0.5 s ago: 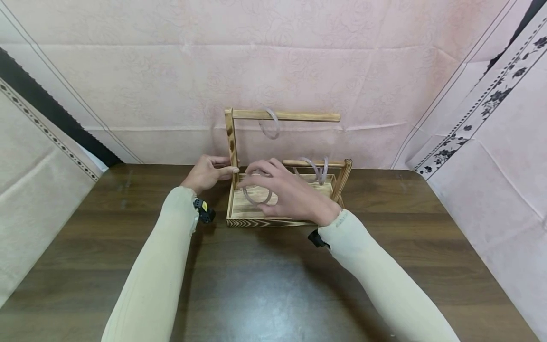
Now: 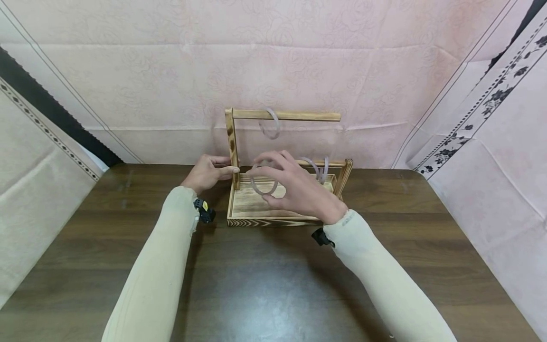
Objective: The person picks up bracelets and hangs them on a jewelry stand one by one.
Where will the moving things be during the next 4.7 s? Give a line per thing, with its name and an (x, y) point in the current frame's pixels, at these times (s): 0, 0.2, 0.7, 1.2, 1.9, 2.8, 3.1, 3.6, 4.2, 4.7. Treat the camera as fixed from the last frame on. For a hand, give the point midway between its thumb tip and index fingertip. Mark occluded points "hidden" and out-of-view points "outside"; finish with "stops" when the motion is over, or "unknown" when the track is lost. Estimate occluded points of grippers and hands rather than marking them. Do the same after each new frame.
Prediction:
pale lavender bangle bracelet: (264, 180) (267, 176) (276, 169) (286, 165) (295, 157) (311, 147) (317, 144) (325, 138) (330, 133) (338, 131)
right hand: (253, 186) (257, 182) (266, 175) (276, 171) (285, 160) (300, 147) (306, 144) (316, 139) (321, 136) (326, 133)

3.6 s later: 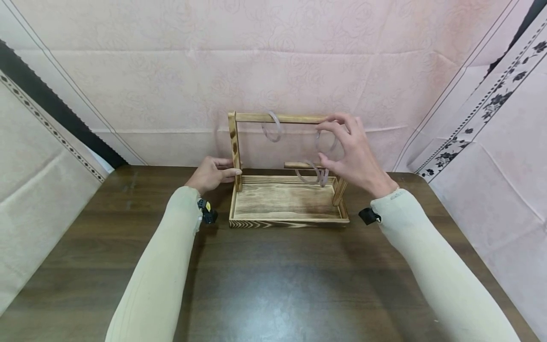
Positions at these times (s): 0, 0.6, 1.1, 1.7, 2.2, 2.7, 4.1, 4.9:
pale lavender bangle bracelet: (326, 141) (331, 136) (338, 134) (335, 130) (329, 130) (324, 130) (313, 130) (304, 130)
right hand: (317, 142) (322, 138) (327, 136) (326, 134) (320, 132) (315, 133) (303, 133) (295, 132)

